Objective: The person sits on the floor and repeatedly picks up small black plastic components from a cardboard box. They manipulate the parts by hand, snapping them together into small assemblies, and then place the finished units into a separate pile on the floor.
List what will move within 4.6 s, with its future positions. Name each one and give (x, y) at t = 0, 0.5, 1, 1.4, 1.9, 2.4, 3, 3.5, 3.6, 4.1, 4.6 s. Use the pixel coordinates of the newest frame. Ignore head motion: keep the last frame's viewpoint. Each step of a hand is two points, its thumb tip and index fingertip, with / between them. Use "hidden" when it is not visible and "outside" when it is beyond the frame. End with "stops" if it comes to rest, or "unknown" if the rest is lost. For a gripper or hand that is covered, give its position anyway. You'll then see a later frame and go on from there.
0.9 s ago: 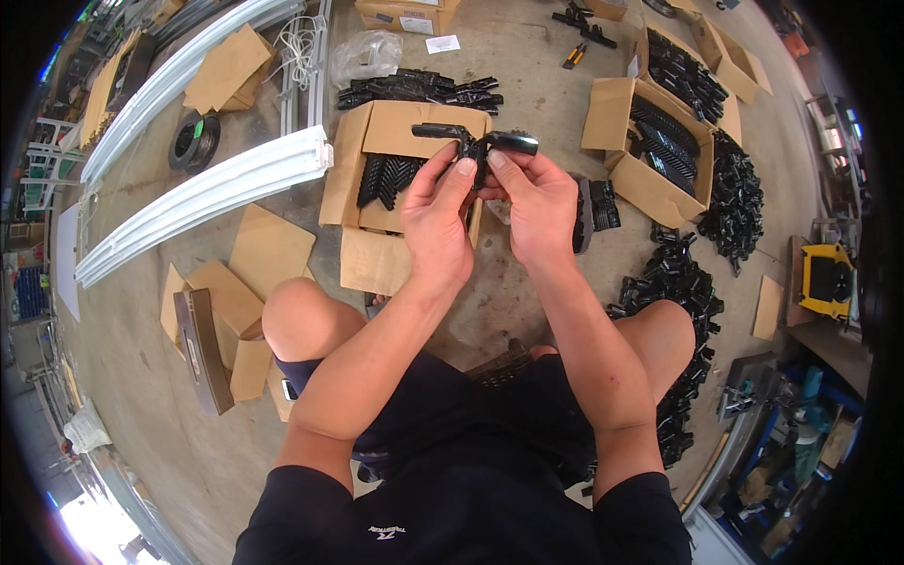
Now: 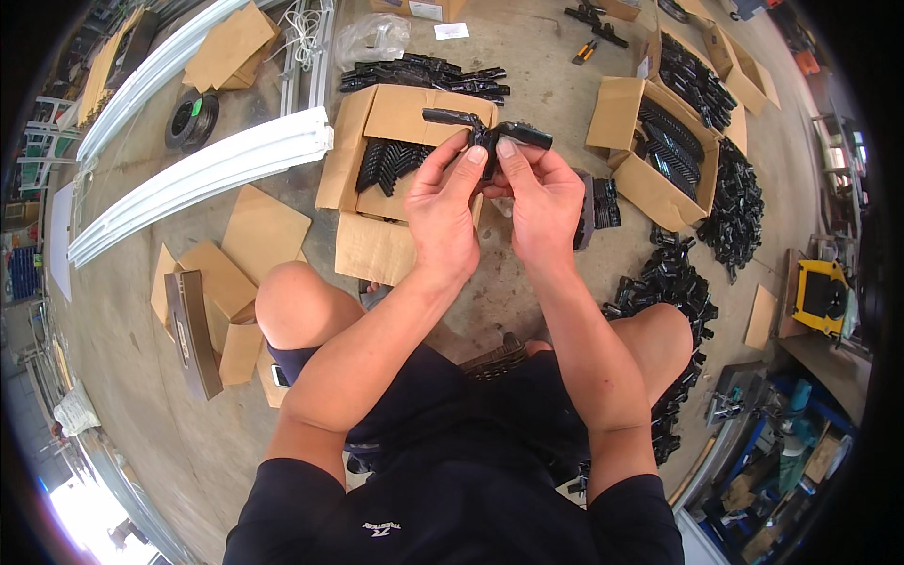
black hinged bracket assembly: (487, 137) (491, 135) (492, 136) (492, 136) (494, 136) (497, 136) (514, 184) (545, 197) (543, 200) (531, 195) (543, 214)
left hand: (474, 153)/(469, 135) (478, 153)/(470, 133) (482, 157)/(473, 136) (484, 157)/(475, 136) (483, 156)/(475, 136) (485, 158)/(478, 138) (489, 167)/(512, 169) (511, 201)/(529, 192) (526, 220)/(531, 196) (511, 215)/(512, 182) (516, 251)/(528, 207)
right hand: (507, 145)/(502, 140) (514, 148)/(507, 141) (514, 149)/(508, 144) (513, 146)/(509, 144) (514, 146)/(510, 145) (514, 147)/(512, 145) (542, 203)/(544, 145) (560, 227)/(570, 189) (557, 231)/(567, 192) (547, 224)/(553, 190) (548, 208)/(545, 194)

